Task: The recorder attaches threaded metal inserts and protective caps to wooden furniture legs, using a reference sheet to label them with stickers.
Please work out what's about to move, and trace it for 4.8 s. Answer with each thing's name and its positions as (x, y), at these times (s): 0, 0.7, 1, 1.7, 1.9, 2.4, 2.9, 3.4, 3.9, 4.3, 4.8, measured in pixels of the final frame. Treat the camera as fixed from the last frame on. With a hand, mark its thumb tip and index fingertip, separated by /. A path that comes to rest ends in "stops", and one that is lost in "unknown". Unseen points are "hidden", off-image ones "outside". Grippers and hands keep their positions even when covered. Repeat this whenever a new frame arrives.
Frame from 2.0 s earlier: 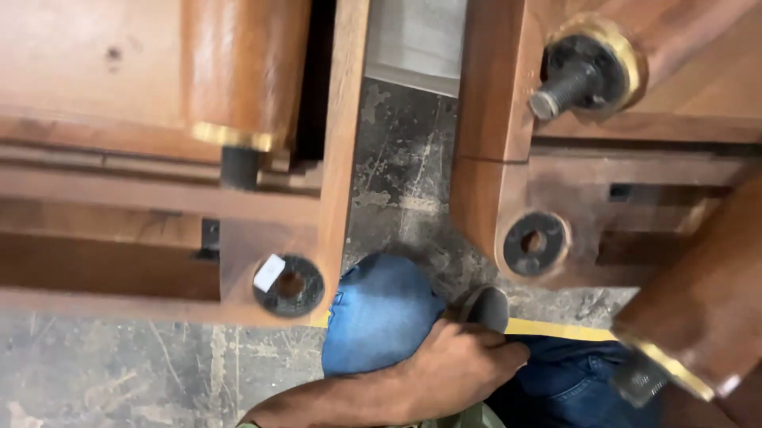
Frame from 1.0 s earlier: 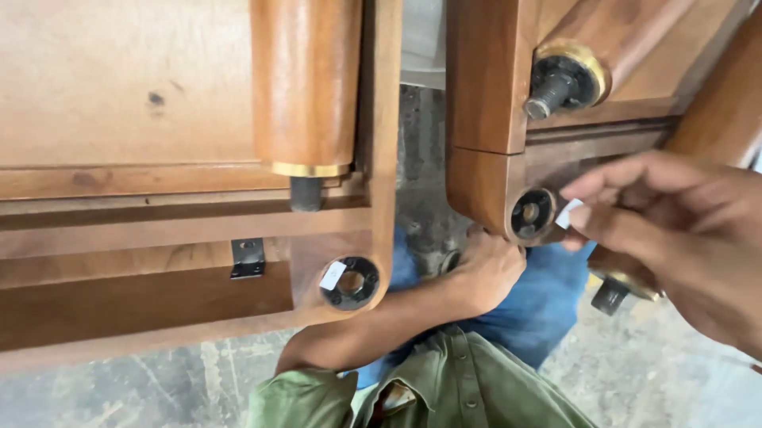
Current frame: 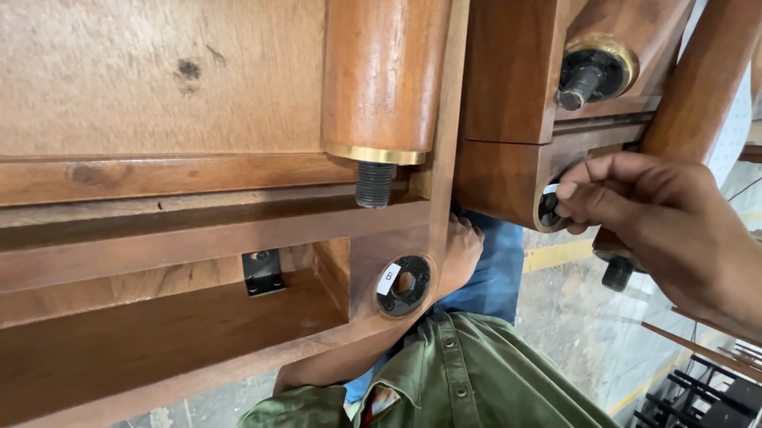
small white letter sticker: (551, 189) (559, 186) (564, 184) (547, 166) (549, 166) (557, 169) (534, 158) (554, 151) (534, 182) stops
left hand: (457, 251)/(456, 239) (456, 252)/(458, 240) (453, 248)/(457, 234) (451, 246)/(455, 228) (451, 246)/(455, 229) (446, 246)/(447, 231) (448, 245)/(449, 232) (445, 246)/(447, 233) (441, 247)/(441, 240) (451, 251)/(448, 249) (434, 260)/(433, 245)
right hand: (574, 195)/(562, 202) (577, 200)/(571, 197) (591, 178)/(597, 169) (558, 200)/(535, 174) (577, 193)/(536, 163) (578, 205)/(558, 162) (546, 187)/(525, 147) (558, 195)/(533, 158) (629, 297)/(610, 265) (527, 260)/(539, 187) (509, 215)/(543, 142)

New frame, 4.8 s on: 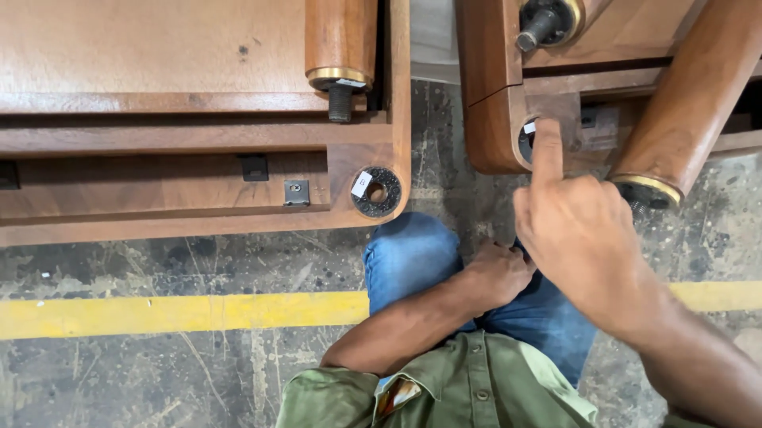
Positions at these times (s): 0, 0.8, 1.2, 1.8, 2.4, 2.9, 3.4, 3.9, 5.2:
left hand: (519, 275)/(523, 261) (523, 278)/(523, 280) (572, 292)/(583, 277) (639, 277)/(647, 269) outside outside outside outside outside
right hand: (525, 192)/(554, 121) (681, 312)/(681, 273) outside outside outside outside outside outside outside

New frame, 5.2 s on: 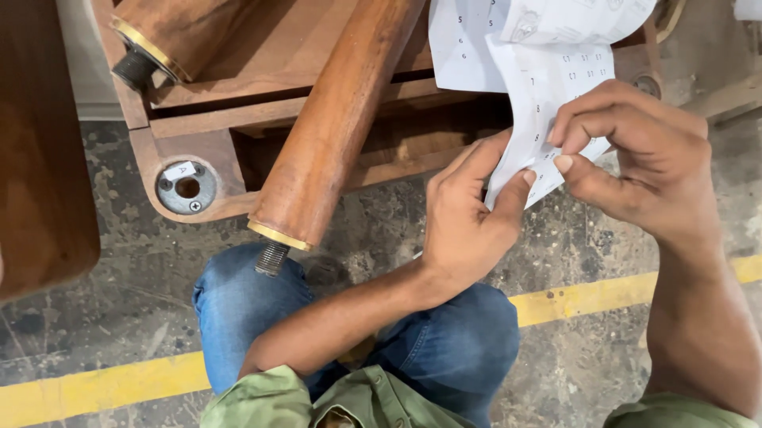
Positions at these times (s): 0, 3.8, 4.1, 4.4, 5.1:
white printed sticker sheet: (554, 89) hidden hidden hidden outside
small white letter sticker: (557, 151) hidden hidden hidden outside
tapered wooden leg with brass ring and bolt: (185, 26) (390, 204) (530, 285) (636, 253) hidden
left hand: (525, 173)/(526, 125) (338, 391)/(330, 223) outside/(499, 287) (552, 416)/(563, 313) (672, 414)/outside

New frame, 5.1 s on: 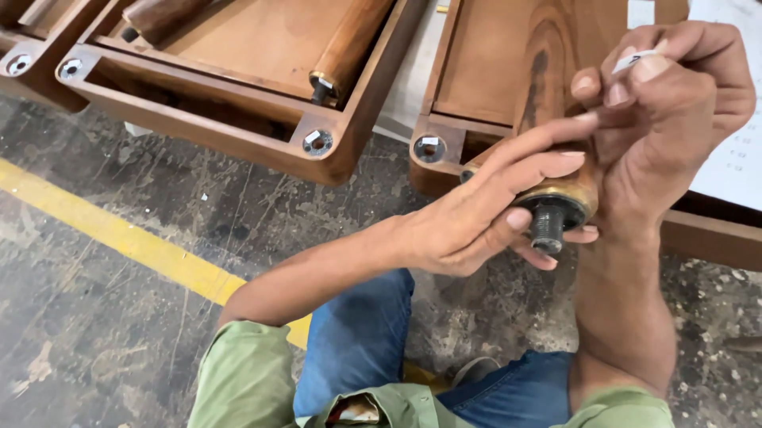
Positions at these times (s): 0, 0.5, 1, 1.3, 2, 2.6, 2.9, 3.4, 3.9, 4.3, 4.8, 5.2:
small white letter sticker: (635, 59) (708, 47) (661, 59) (633, 60) (618, 57) hidden hidden hidden (664, 120) (605, 173) (548, 212) (470, 204)
tapered wooden leg with brass ring and bolt: (551, 83) (542, 85) (528, 95) (527, 95) (541, 95) (577, 102) (568, 102) (547, 116) (479, 50) (451, 49) (432, 53) (409, 64)
left hand: (524, 208)/(564, 159) (549, 221)/(583, 173) (569, 237)/(599, 172) (579, 227)/(578, 167) (572, 236)/(578, 175) (526, 231)/(577, 145) (543, 244)/(573, 167) (551, 223)/(568, 179) (577, 190)/(518, 133) (569, 160)/(508, 137) (506, 164)/(445, 151) (524, 141)/(390, 149)
right hand: (648, 60)/(651, 76) (704, 67)/(713, 74) (691, 72)/(680, 78) (658, 67)/(657, 75) (644, 63)/(628, 98) (686, 58)/(667, 101) (667, 60)/(649, 106) (673, 69)/(644, 102) (713, 117)/(729, 122) (628, 184)/(639, 171) (566, 216)/(574, 205) (480, 219)/(484, 200)

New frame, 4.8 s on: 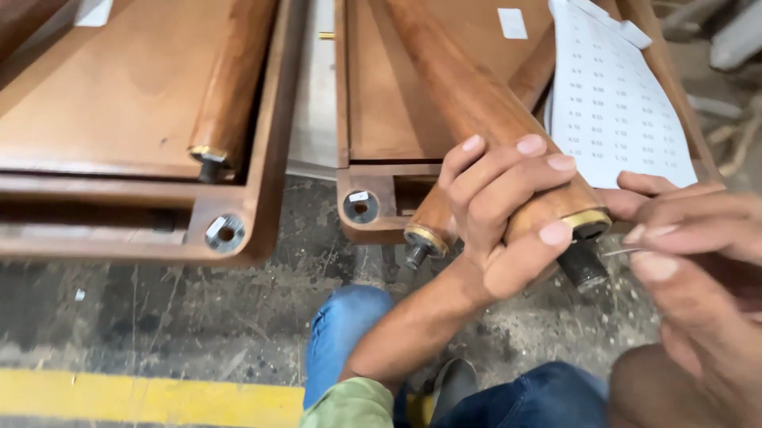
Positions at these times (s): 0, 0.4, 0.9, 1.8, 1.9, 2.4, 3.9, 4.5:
small white letter sticker: (623, 251) (543, 259) (540, 247) (540, 235) (535, 234) (522, 236) hidden hidden
tapered wooden leg with brass ring and bolt: (476, 101) (424, 109) (423, 106) (414, 100) (417, 98) (415, 98) (420, 86) (418, 83)
left hand: (586, 215)/(558, 224) (597, 188)/(488, 234) (587, 193)/(486, 242) (574, 184)/(488, 233) (577, 189)/(488, 234) (578, 184)/(489, 235) (594, 204)/(521, 220) (580, 204)/(520, 221)
right hand: (645, 252)/(656, 242) (562, 273)/(572, 256) (557, 259)/(563, 253) (549, 247)/(547, 244) (549, 246)/(545, 244) (542, 247)/(537, 236) (550, 237)/(562, 219) (546, 238)/(560, 215)

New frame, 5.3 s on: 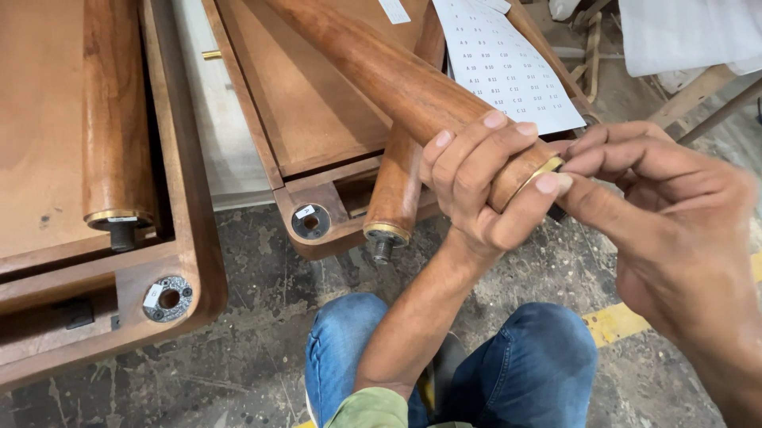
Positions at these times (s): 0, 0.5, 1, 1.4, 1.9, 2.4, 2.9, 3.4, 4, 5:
small white letter sticker: hidden hidden hidden (555, 167) (568, 166) (581, 166) (585, 174) (554, 167) hidden (376, 251)
tapered wooden leg with brass ring and bolt: (399, 81) (395, 82) (404, 74) (445, 76) (473, 60) (488, 61) (498, 59) (518, 51) (540, 49) (358, 113)
left hand: (571, 142)/(555, 179) (575, 140)/(550, 176) (572, 145)/(550, 166) (585, 143)/(552, 167) (600, 150)/(606, 158) (625, 157)/(609, 163) (622, 159)/(593, 172) (627, 148)/(569, 164) (625, 146)/(582, 158) (402, 225)/(363, 208)
right hand: (570, 189)/(572, 166) (572, 189)/(559, 178) (563, 164)/(576, 135) (583, 158)/(568, 126) (592, 169)/(581, 127) (594, 172)/(571, 126) (597, 185)/(560, 111) (586, 168)/(533, 117) (563, 168)/(565, 124) (542, 100)/(539, 93)

